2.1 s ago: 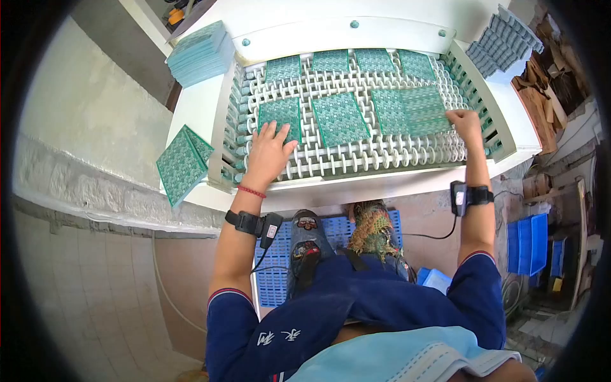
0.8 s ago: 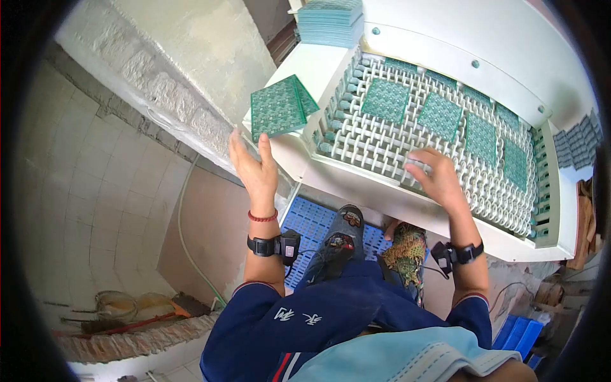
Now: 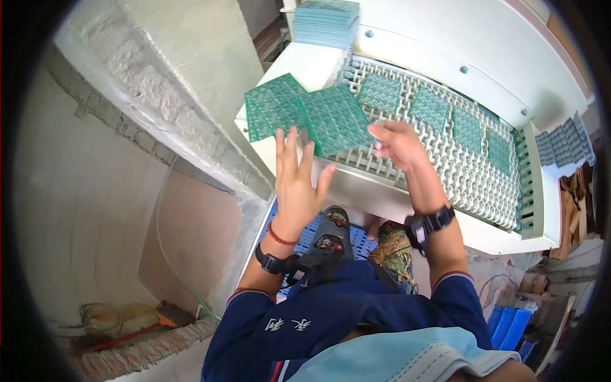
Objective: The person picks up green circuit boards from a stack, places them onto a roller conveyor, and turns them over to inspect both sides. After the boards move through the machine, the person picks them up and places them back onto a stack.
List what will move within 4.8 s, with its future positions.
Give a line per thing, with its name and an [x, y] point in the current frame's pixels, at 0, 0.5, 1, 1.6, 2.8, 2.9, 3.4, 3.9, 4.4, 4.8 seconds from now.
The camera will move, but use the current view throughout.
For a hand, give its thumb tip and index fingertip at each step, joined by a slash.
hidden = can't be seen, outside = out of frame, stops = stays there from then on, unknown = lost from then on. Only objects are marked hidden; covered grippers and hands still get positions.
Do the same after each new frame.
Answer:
green circuit board: [336, 120] [406, 164] [384, 137] [384, 130] [387, 98] stops
green circuit board: hidden hidden [453, 157] [474, 129] [474, 129] [474, 129] [445, 126] [427, 100] stops
green circuit board: hidden hidden hidden [486, 173] [505, 158] stops
green circuit board: hidden hidden hidden hidden [460, 141] [434, 146] [355, 167] [365, 153] [369, 147] [382, 102]
green circuit board: hidden [289, 106] [289, 106] [289, 106] [289, 106] [289, 106] [289, 106] [289, 106] [287, 106] [356, 104]
left hand: [329, 166]/[310, 143] [381, 168]/[390, 168] [375, 144]/[366, 135] [379, 154]/[370, 129] [381, 154]/[371, 130] [385, 161]/[379, 140] [343, 159]/[344, 145] [371, 186]/[369, 159] [376, 173]/[368, 147] [327, 178]/[320, 161]
right hand: [369, 126]/[369, 131] [422, 186]/[418, 189] [441, 172]/[440, 181] [498, 187]/[500, 196] [456, 155]/[472, 147] [429, 168]/[447, 156] [429, 144]/[433, 135] [380, 128]/[378, 118] [326, 104]/[334, 112] [393, 122]/[391, 132]

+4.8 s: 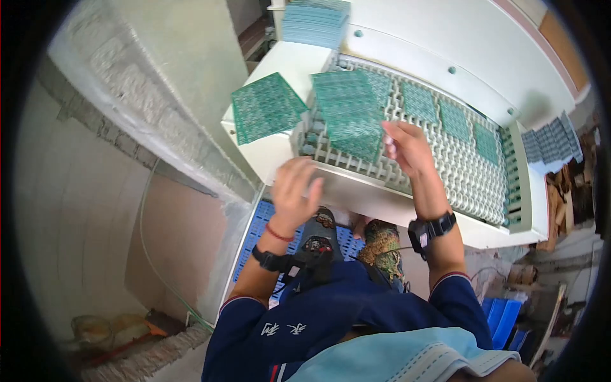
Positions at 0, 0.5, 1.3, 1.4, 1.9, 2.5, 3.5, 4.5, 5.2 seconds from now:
green circuit board: [347, 104] [415, 147] [441, 97] stops
green circuit board: [267, 107] [267, 107] [285, 108] [306, 116] [387, 172] [456, 134] [473, 116] stops
green circuit board: hidden hidden hidden hidden hidden [401, 172] [484, 147] [493, 131] [493, 131]
green circuit board: hidden hidden hidden hidden hidden hidden [375, 186] [365, 137] [372, 124]
green circuit board: hidden hidden hidden hidden hidden hidden hidden [414, 159] [433, 156]
left hand: [319, 180]/[313, 163] [257, 140]/[236, 130] [283, 145]/[265, 132] [302, 158]/[289, 142] [373, 169]/[379, 157] [369, 178]/[378, 164] [360, 186]/[371, 175] [359, 136]/[346, 119] [401, 156]/[395, 130]
right hand: [385, 122]/[383, 133] [430, 166]/[432, 175] [308, 117]/[319, 122] [334, 119]/[337, 124] [407, 183]/[405, 190] [468, 145]/[468, 151] [492, 156]/[499, 158] [438, 168]/[439, 179] [455, 167]/[452, 175]

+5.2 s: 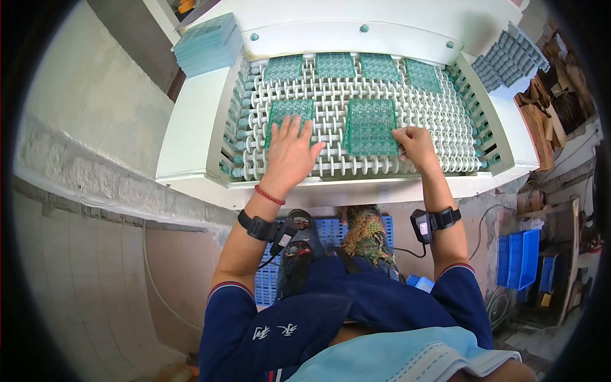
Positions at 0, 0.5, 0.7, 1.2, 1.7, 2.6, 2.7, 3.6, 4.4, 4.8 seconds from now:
green circuit board: [289, 122] [286, 101] [286, 101] [286, 101] [286, 101] [286, 101] [286, 101] [286, 101] [286, 101] hidden
green circuit board: [371, 126] [360, 116] [348, 112] [346, 104] [338, 87] [338, 87] [338, 87] [338, 87] hidden hidden
green circuit board: hidden [410, 118] [401, 117] [404, 110] [396, 98] hidden hidden hidden hidden hidden
green circuit board: hidden hidden [424, 117] [442, 111] [442, 111] hidden hidden hidden hidden hidden
small stack of green circuit boards: hidden hidden hidden hidden [204, 34] [204, 34] [204, 34] [203, 32] [198, 33] [185, 92]
left hand: [322, 145]/[308, 121] [380, 158]/[374, 125] [368, 152]/[360, 119] [368, 141]/[359, 111] [311, 157]/[301, 116] [207, 140]/[182, 118] [206, 140]/[181, 119] [204, 141]/[181, 124] [203, 141]/[181, 125] [184, 146]/[164, 139]
right hand: [394, 130]/[395, 140] [431, 122]/[430, 128] [443, 118]/[444, 119] [421, 131]/[425, 119] [389, 123]/[396, 106] [238, 61]/[248, 25] [228, 54]/[240, 15] [219, 38]/[212, 13] [211, 26]/[210, 21] [200, 86]/[189, 81]

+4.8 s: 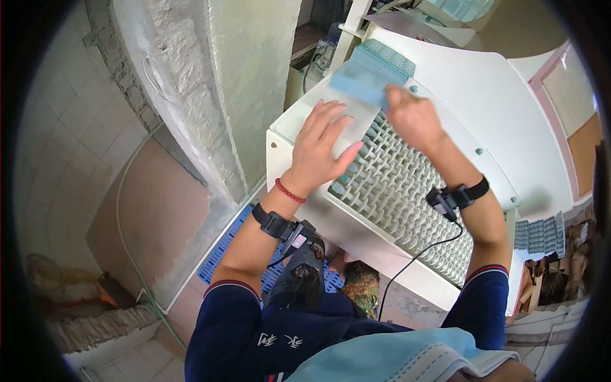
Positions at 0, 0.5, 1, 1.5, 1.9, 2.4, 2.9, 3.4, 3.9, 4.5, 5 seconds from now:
small stack of green circuit boards: [361, 86] [339, 111] stops
green circuit board: hidden hidden [354, 101] [436, 226] [429, 253] [421, 247] [439, 228] [450, 216] stops
green circuit board: hidden hidden hidden hidden hidden [414, 237] [405, 242] [415, 205] [438, 176] stops
green circuit board: hidden hidden hidden hidden hidden hidden hidden [342, 242] [385, 234] [447, 230] [464, 227]
green circuit board: hidden hidden hidden hidden hidden hidden hidden hidden hidden [491, 258] [516, 255]
left hand: [355, 142]/[351, 120] [343, 231]/[338, 215] [363, 262]/[365, 249] [393, 244]/[401, 223] [396, 243]/[404, 233] [388, 236]/[392, 228] [357, 233]/[366, 226] [346, 246]/[356, 236] [393, 238]/[398, 231] [371, 239]/[381, 232] [374, 243]/[382, 237]
right hand: [397, 107]/[395, 95] [353, 147]/[368, 102] [364, 141]/[381, 84] [409, 252]/[445, 209] [402, 265]/[431, 237] [414, 258]/[412, 263] [438, 244]/[433, 250] [414, 218]/[409, 220] [425, 250]/[419, 251] [484, 267]/[484, 270] [450, 241]/[460, 236]

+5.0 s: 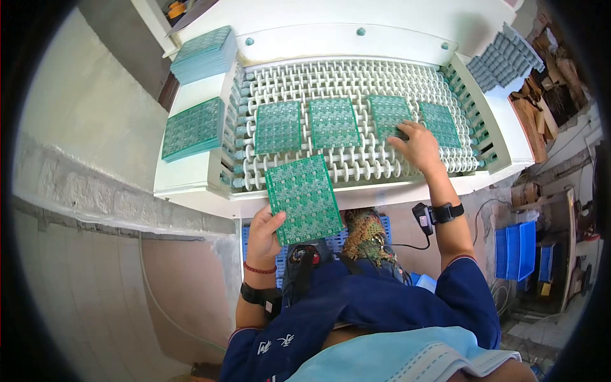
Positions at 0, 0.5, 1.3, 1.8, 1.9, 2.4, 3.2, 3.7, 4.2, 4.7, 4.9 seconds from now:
green circuit board: [334, 122] [326, 113] [312, 96] stops
green circuit board: [391, 117] [373, 69] stops
green circuit board: [304, 200] [303, 199] [344, 159] [335, 151] [327, 103] stops
green circuit board: hidden hidden [290, 167] [283, 151] [282, 150] [279, 74] stops
green circuit board: hidden hidden hidden hidden hidden [177, 135] [304, 176] [392, 115] [381, 99] stops
green circuit board: hidden hidden hidden hidden hidden hidden hidden [310, 188] [389, 123] [414, 76] [414, 76]
left hand: [282, 213]/[291, 199] [285, 209]/[294, 196] [288, 178]/[264, 151] [305, 184]/[295, 156] [305, 187]/[291, 158] [283, 220]/[264, 199] [298, 182]/[296, 161] [295, 196]/[299, 175] [289, 198]/[296, 177] [297, 209]/[300, 189] [292, 213]/[296, 193]
right hand: [390, 140]/[400, 127] [335, 148]/[338, 129] [372, 174]/[384, 167] [329, 182]/[336, 152] [299, 184]/[303, 139] [211, 155]/[194, 102] [332, 182]/[343, 152] [412, 125]/[421, 122] [418, 135]/[413, 136] [391, 153]/[392, 150] [342, 199]/[344, 201]

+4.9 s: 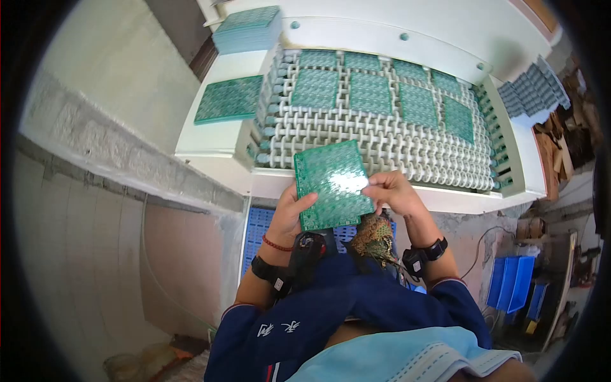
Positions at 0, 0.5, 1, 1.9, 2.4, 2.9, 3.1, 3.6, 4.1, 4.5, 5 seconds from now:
green circuit board: [333, 183] [303, 139] [324, 90] stops
green circuit board: hidden [288, 203] [360, 145] [394, 122] [394, 122] [380, 107] [373, 93] stops
green circuit board: hidden hidden [311, 187] [423, 127] [430, 125] [423, 107] stops
green circuit board: hidden hidden hidden [439, 144] [466, 134] stops
green circuit board: hidden hidden hidden [326, 185] [330, 190] [318, 188] [325, 175] [313, 157] [318, 142] [316, 133] [316, 133]
green circuit board: hidden hidden hidden hidden hidden hidden hidden [348, 156] [378, 145] [378, 145] hidden
green circuit board: hidden hidden hidden hidden hidden hidden hidden hidden [426, 156] [427, 147] [412, 139]
left hand: [315, 195]/[321, 177] [274, 214]/[286, 190] [292, 191]/[303, 175] [314, 188]/[321, 174] [315, 193]/[325, 180] [294, 195]/[308, 179] [304, 180]/[313, 166] [311, 154]/[314, 148] [326, 161]/[316, 140] [313, 158]/[305, 137] [298, 195]/[290, 179]
right hand: [365, 191]/[366, 193] [331, 145]/[332, 152] [382, 147]/[383, 157] [458, 158]/[454, 160] [412, 146]/[422, 132] [374, 142]/[385, 130] [364, 182]/[366, 183] [374, 172]/[373, 177] [446, 172]/[448, 178] [416, 165]/[424, 159] [258, 123]/[260, 67]

